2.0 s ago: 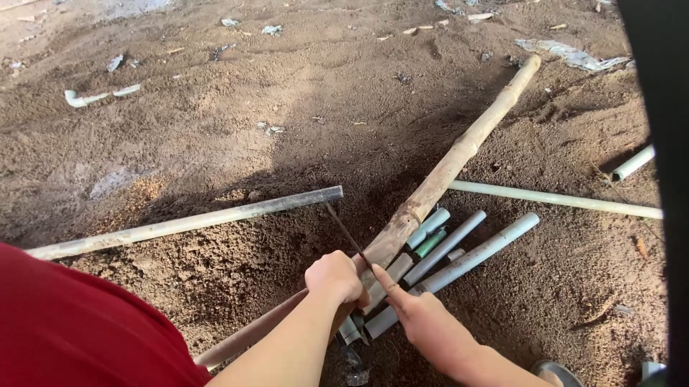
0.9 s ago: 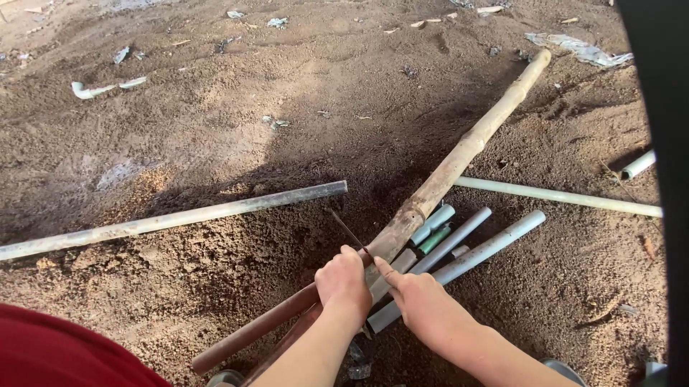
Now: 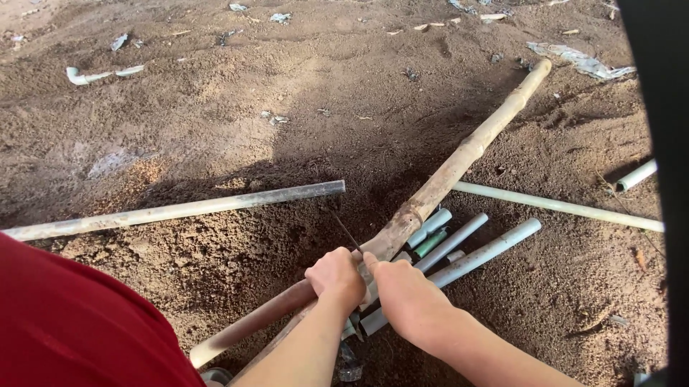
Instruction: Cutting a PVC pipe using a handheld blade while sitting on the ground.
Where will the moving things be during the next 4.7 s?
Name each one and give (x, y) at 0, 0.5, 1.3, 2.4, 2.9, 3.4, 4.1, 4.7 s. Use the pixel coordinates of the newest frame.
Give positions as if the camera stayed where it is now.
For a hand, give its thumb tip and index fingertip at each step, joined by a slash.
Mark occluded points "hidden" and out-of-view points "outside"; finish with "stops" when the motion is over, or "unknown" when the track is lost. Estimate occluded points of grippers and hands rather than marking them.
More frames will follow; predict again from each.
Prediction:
small hand saw blade: (356, 245) (353, 246) (351, 235) (387, 279) (388, 276) (359, 249) (356, 237) (392, 285)
right hand: (383, 281)/(369, 258) (396, 296)/(371, 258) (378, 283)/(364, 253) (448, 353)/(420, 291) (460, 347)/(412, 285) (412, 304)/(378, 259) (379, 288)/(368, 257) (438, 354)/(420, 302)

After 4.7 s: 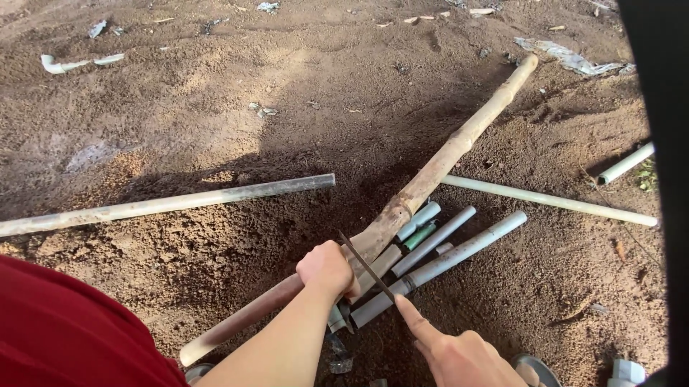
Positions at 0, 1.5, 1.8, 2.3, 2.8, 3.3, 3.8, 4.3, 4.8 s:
small hand saw blade: (378, 279) (352, 252) (345, 244) (348, 238) (358, 240) (379, 280) (371, 274) (353, 250) (362, 255)
right hand: (422, 347)/(405, 296) (396, 306)/(375, 270) (385, 297)/(366, 261) (376, 288)/(360, 253) (388, 288)/(376, 255) (435, 351)/(410, 298) (440, 364)/(399, 286) (407, 311)/(374, 261) (411, 308)/(377, 262)

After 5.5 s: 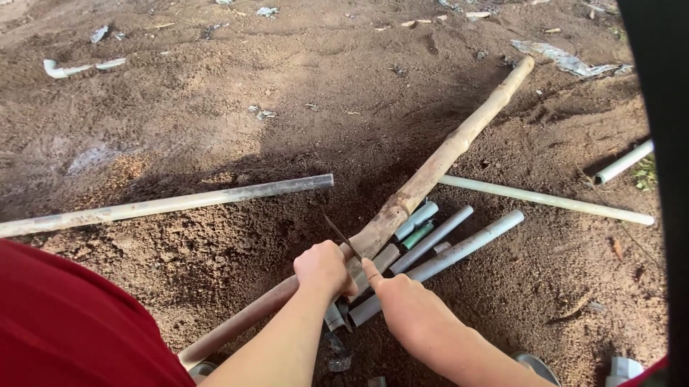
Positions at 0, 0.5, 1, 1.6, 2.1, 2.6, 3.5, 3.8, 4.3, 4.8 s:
small hand saw blade: (351, 247) (343, 238) (371, 273) (368, 263) (361, 253) (347, 246) (340, 232) (342, 226) (365, 210) (373, 228)
reddish-brown PVC pipe: (280, 295) (282, 293) (284, 291) (289, 294) (285, 296) (283, 297) (281, 294) (288, 280) (291, 261) (280, 257)
left hand: (343, 294)/(336, 279) (340, 292)/(344, 275) (348, 292)/(338, 280) (341, 292)/(339, 285) (341, 291)/(337, 278) (337, 290)/(340, 277) (345, 273)/(328, 255) (336, 256)/(323, 240) (342, 234)/(344, 223) (338, 210)/(336, 222)
right hand: (405, 305)/(370, 258) (388, 290)/(361, 246) (443, 360)/(398, 290) (423, 319)/(386, 276) (401, 286)/(380, 272) (389, 305)/(370, 259) (386, 283)/(359, 245) (370, 276)/(358, 241) (388, 262)/(377, 294) (401, 280)/(405, 280)

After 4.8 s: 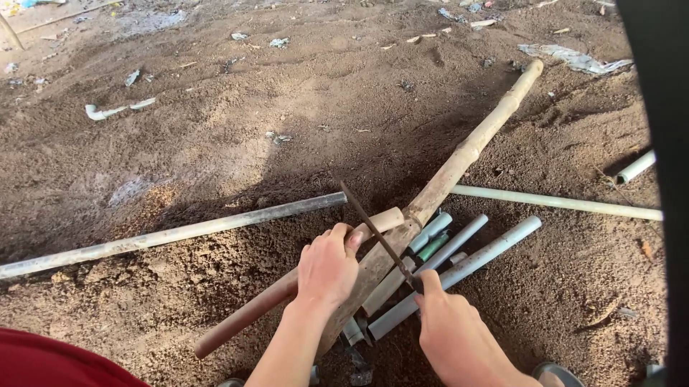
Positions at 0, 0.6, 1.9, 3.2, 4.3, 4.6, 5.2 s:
small hand saw blade: (389, 248) (381, 256) (407, 190) (371, 259) (377, 217) (459, 167) (441, 189)
reddish-brown PVC pipe: (299, 278) (299, 291) (331, 257) (294, 282) (317, 287) (334, 273) (359, 292)
left hand: (354, 231)/(353, 242) (339, 234)/(350, 272) (364, 194)/(379, 228) (319, 220)/(331, 259) (343, 223)/(349, 254) (374, 201)/(385, 252) (433, 305)/(416, 283)
right hand: (419, 300)/(423, 300) (427, 313)/(416, 298) (427, 200)/(402, 207) (408, 311)/(413, 309) (395, 265)/(386, 287) (444, 231)/(422, 244) (414, 248)/(435, 267)

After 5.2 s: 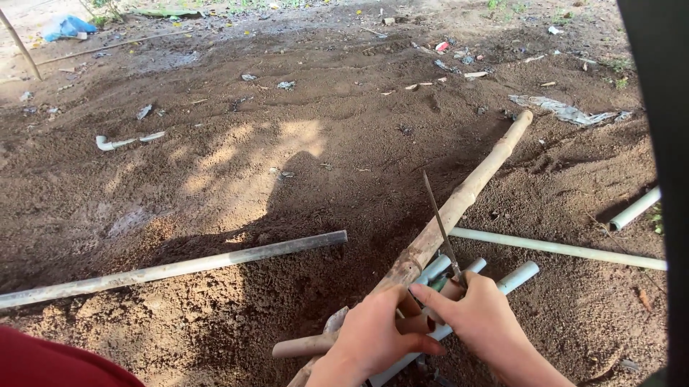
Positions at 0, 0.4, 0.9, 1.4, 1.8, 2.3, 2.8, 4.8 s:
small hand saw blade: (444, 234) (433, 240) (433, 254) (487, 243) (402, 278) (394, 296) (395, 302) (408, 323)
reddish-brown PVC pipe: (361, 339) (346, 359) (348, 334) (351, 330) (305, 312) (293, 320) (289, 320) (282, 322)
left hand: (437, 356)/(419, 331) (414, 334)/(404, 345) (431, 334)/(413, 336) (437, 310)/(417, 309) (359, 257)/(349, 301) (338, 267)/(341, 308) (336, 268)/(335, 308) (326, 265)/(331, 305)
right hand: (416, 294)/(438, 314) (421, 289)/(429, 319) (442, 297)/(457, 336) (485, 272)/(473, 292) (436, 343)/(443, 336) (434, 370)/(440, 356) (433, 359)/(445, 353) (452, 379)/(469, 383)

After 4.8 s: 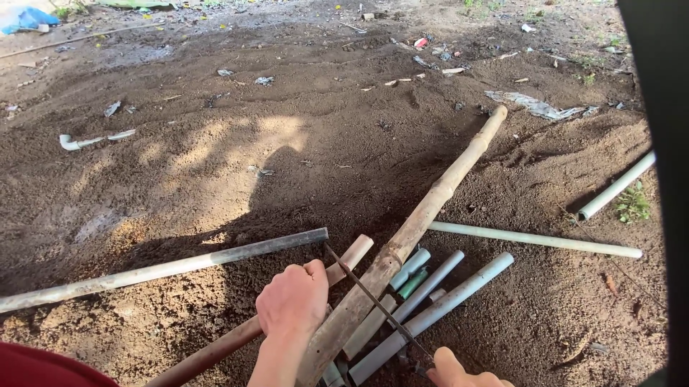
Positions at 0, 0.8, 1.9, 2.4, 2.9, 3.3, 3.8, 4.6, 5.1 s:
small hand saw blade: (391, 318) (378, 282) (464, 214) (451, 214) (454, 214) (469, 204) (390, 269) (375, 286) (397, 264)
reddish-brown PVC pipe: (264, 321) (282, 334) (357, 308) (348, 320) (392, 337) (391, 334) (297, 313) (290, 325) (292, 305)
left hand: (307, 263)/(314, 303) (338, 279)/(335, 311) (433, 300)/(417, 279) (408, 259)/(404, 293) (429, 258)/(454, 289) (434, 253)/(457, 306) (344, 252)/(349, 290) (344, 281)/(356, 312) (335, 261)/(334, 298)
right hand: (434, 371)/(451, 374) (401, 327)/(406, 356) (450, 246)/(459, 279) (446, 247)/(459, 278) (459, 248)/(462, 268) (458, 245)/(474, 281) (425, 328)/(440, 325) (433, 341)/(420, 329) (427, 323)/(432, 338)

